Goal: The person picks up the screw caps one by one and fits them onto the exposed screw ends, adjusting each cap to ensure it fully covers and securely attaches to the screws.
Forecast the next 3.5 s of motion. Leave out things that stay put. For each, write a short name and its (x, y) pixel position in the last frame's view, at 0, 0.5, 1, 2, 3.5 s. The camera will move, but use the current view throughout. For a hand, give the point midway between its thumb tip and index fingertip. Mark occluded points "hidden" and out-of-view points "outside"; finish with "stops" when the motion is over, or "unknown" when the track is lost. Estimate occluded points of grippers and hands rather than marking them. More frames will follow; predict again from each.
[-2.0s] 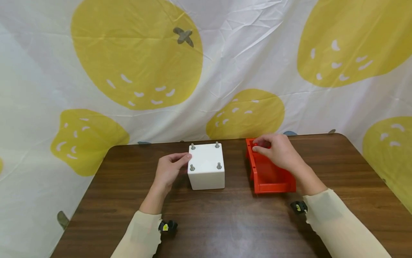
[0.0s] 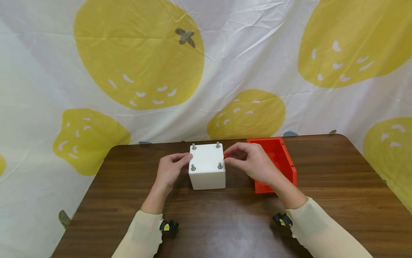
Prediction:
small red screw cap: (226, 156) (223, 158) (221, 158) (220, 163) (220, 165)
right hand: (226, 157) (223, 159) (222, 160) (220, 164) (228, 163)

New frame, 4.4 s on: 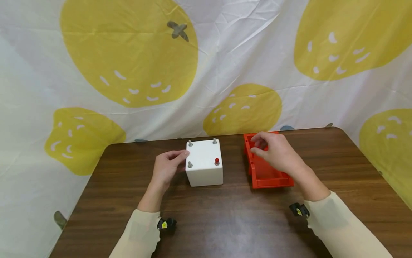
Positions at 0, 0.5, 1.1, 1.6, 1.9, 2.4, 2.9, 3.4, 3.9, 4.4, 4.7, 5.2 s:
small red screw cap: hidden hidden hidden hidden hidden hidden hidden hidden (253, 143) (247, 139) (242, 137) (232, 135)
right hand: (252, 146) (254, 147) (253, 148) (253, 151) (252, 152) (252, 153) (253, 152) (253, 149) (252, 145) (247, 141) (241, 140) (230, 138)

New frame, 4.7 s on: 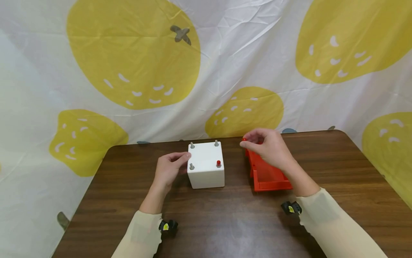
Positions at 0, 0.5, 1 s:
small red screw cap: (244, 139) (233, 137) (225, 136)
right hand: (242, 142) (232, 140) (225, 139)

